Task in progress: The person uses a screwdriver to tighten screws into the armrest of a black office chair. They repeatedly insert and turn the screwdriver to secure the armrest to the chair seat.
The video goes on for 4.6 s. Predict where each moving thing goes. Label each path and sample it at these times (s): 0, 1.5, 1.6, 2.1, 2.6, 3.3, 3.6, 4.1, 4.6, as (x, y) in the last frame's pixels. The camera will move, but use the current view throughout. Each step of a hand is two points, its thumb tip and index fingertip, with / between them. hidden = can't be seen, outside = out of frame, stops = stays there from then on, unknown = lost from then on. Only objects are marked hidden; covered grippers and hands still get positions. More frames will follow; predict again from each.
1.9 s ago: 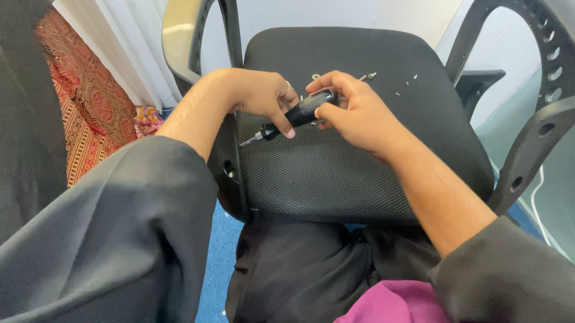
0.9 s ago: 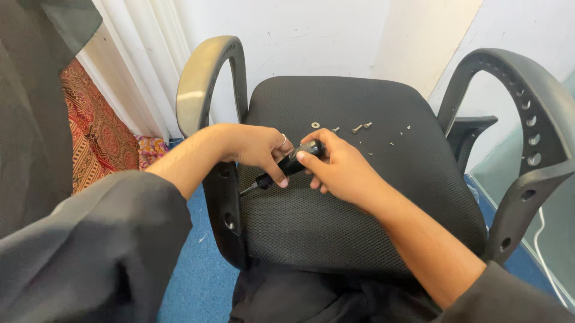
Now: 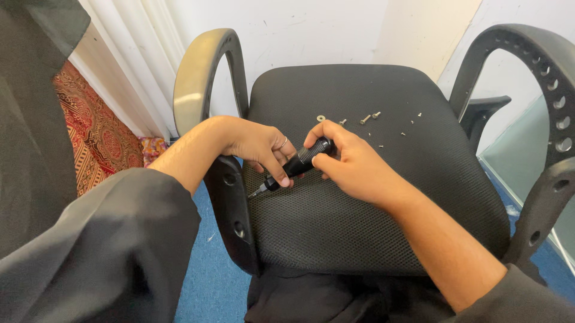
right hand: (310, 157)/(306, 142) (315, 150)/(320, 137) (316, 155)/(317, 137) (321, 144)/(324, 136) (322, 142)/(326, 130) (312, 142)/(322, 135) (314, 152)/(310, 132) (316, 148)/(311, 127) (319, 147)/(313, 127)

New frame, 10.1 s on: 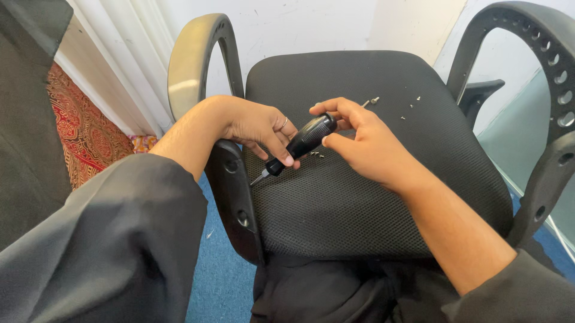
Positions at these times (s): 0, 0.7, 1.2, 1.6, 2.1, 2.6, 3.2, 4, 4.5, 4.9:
right hand: (321, 138)/(313, 112) (320, 125)/(322, 107) (325, 127)/(320, 107) (325, 124)/(328, 116) (319, 124)/(329, 118) (316, 126)/(320, 108) (316, 125)/(320, 110) (308, 120)/(322, 115) (313, 125)/(315, 102) (315, 126)/(308, 107)

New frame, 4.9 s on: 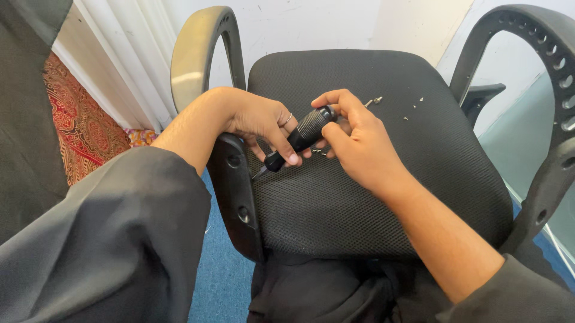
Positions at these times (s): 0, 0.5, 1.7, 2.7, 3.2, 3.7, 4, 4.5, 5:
left hand: (296, 163)/(303, 157) (296, 161)/(301, 154) (297, 156)/(301, 149) (298, 157)/(305, 151) (297, 156)/(296, 148) (296, 154)/(306, 148) stops
right hand: (322, 123)/(316, 104) (318, 120)/(320, 105) (316, 121)/(317, 103) (317, 117)/(320, 101) (325, 118)/(316, 97) (327, 121)/(310, 107) (316, 113)/(316, 104) (310, 115)/(311, 97) (318, 131)/(307, 115)

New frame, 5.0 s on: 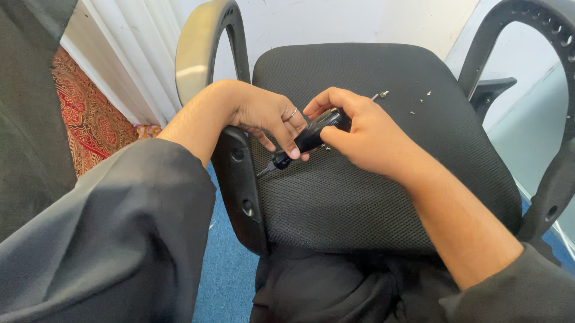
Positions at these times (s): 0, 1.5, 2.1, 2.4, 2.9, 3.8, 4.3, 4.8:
black-handled screwdriver: (305, 142) (302, 140) (301, 139) (303, 141) (303, 145) (299, 119) (297, 117) (299, 108)
left hand: (296, 157)/(311, 149) (297, 160)/(309, 154) (298, 158)/(309, 152) (300, 158)/(308, 151) (300, 156)/(309, 153) (280, 124)/(288, 123) (290, 123)/(291, 123) (298, 126)/(296, 109)
right hand: (323, 128)/(312, 112) (324, 121)/(323, 106) (326, 121)/(329, 101) (321, 122)/(324, 104) (326, 126)/(320, 109) (351, 101)/(348, 94) (348, 102)/(343, 91) (342, 96)/(337, 91)

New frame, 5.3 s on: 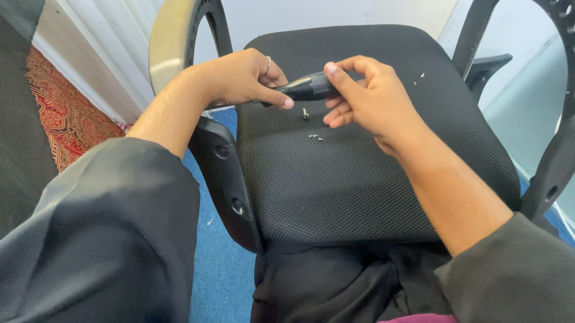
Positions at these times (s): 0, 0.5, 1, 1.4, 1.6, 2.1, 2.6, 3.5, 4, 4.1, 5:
black-handled screwdriver: (284, 92) (286, 83) (283, 85) (286, 86) (284, 88) (285, 89) (283, 87) (284, 91) (281, 99) (282, 101) (287, 105)
left hand: (287, 107)/(283, 92) (292, 106)/(289, 103) (292, 104)/(292, 96) (290, 105)/(290, 95) (290, 107)/(290, 94) (291, 104)/(292, 92) (291, 105)/(291, 94) (291, 107)/(289, 101) (286, 117)/(287, 106) (288, 118)/(287, 111) (284, 124)/(291, 113)
right hand: (330, 74)/(330, 74) (328, 76)/(317, 58) (332, 75)/(325, 60) (337, 59)/(340, 67) (328, 78)/(325, 65) (335, 61)/(336, 70) (326, 73)/(326, 54) (330, 61)/(329, 80) (327, 81)/(323, 73) (332, 71)/(329, 80) (327, 89)/(324, 88)

